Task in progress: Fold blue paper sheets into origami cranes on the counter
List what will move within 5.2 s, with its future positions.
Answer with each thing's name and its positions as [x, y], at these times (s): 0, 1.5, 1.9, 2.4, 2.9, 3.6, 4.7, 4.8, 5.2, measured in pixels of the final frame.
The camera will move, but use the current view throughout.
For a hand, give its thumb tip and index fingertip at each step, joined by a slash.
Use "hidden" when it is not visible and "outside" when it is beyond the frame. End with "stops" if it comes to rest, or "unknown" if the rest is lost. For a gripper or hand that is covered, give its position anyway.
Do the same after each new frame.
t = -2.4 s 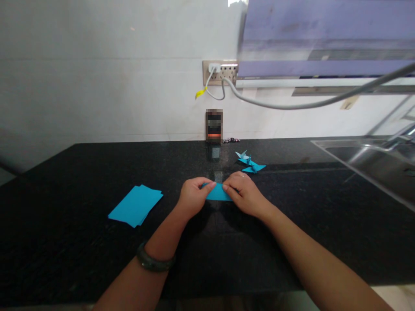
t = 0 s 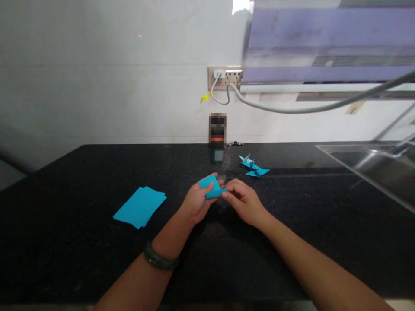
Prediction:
blue origami paper sheet: [211, 187] [217, 191] [217, 190] [218, 191] [218, 192] [219, 193] [223, 200] [220, 196] [222, 199]
left hand: [215, 182]/[217, 175] [227, 191]/[229, 188] [225, 189]/[228, 188] [226, 190]/[229, 190] [227, 189]/[230, 192] [227, 190]/[231, 192] [223, 193]/[224, 197] [218, 189]/[218, 191] [224, 192]/[224, 195]
right hand: [224, 193]/[224, 197] [227, 186]/[229, 189] [227, 188]/[227, 189] [227, 187]/[228, 190] [228, 188]/[229, 192] [227, 186]/[228, 191] [230, 193]/[230, 199] [233, 193]/[233, 198] [224, 194]/[229, 202]

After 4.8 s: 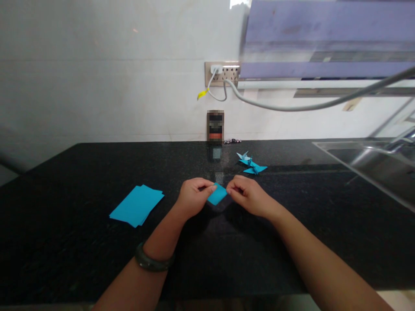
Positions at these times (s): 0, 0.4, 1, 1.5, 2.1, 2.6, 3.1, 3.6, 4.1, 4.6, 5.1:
blue origami paper sheet: [217, 194] [220, 197] [220, 190] [222, 195] [231, 190] [225, 202] [221, 196] [221, 195] [221, 189] [226, 190] [226, 190]
left hand: [216, 187]/[216, 189] [221, 190]/[222, 192] [216, 184]/[218, 185] [220, 187]/[220, 189] [224, 191]/[222, 195] [223, 193]/[224, 197] [220, 188]/[220, 189] [222, 188]/[221, 189] [218, 180]/[221, 186] [220, 183]/[223, 187] [220, 184]/[223, 187]
right hand: [231, 191]/[231, 195] [221, 191]/[226, 200] [225, 184]/[228, 190] [223, 185]/[226, 189] [232, 179]/[234, 183] [226, 188]/[228, 194] [225, 187]/[227, 194] [222, 187]/[228, 195] [225, 181]/[229, 192] stops

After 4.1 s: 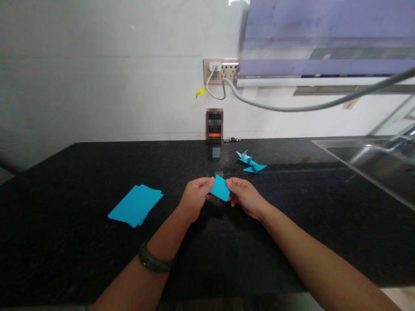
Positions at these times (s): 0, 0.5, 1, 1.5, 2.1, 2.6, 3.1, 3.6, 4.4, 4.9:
blue origami paper sheet: [220, 188] [225, 189] [225, 189] [220, 195] [221, 191] [216, 198] [214, 198] [213, 200] stops
left hand: [217, 180]/[220, 185] [219, 183]/[222, 186] [219, 183]/[222, 186] [221, 187]/[221, 185] stops
right hand: [224, 181]/[228, 192] [226, 182]/[228, 192] [226, 181]/[229, 192] [225, 182]/[228, 195] [225, 184]/[224, 178] [229, 190]/[219, 187] [231, 196]/[217, 195] [232, 198]/[216, 197] [230, 200]/[214, 196] [227, 198]/[219, 200]

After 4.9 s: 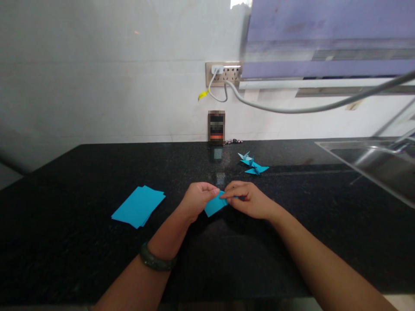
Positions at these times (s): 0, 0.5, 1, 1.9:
right hand: [230, 199]/[221, 201] [226, 197]/[226, 200] [239, 190]/[239, 195] [227, 188]/[223, 190]

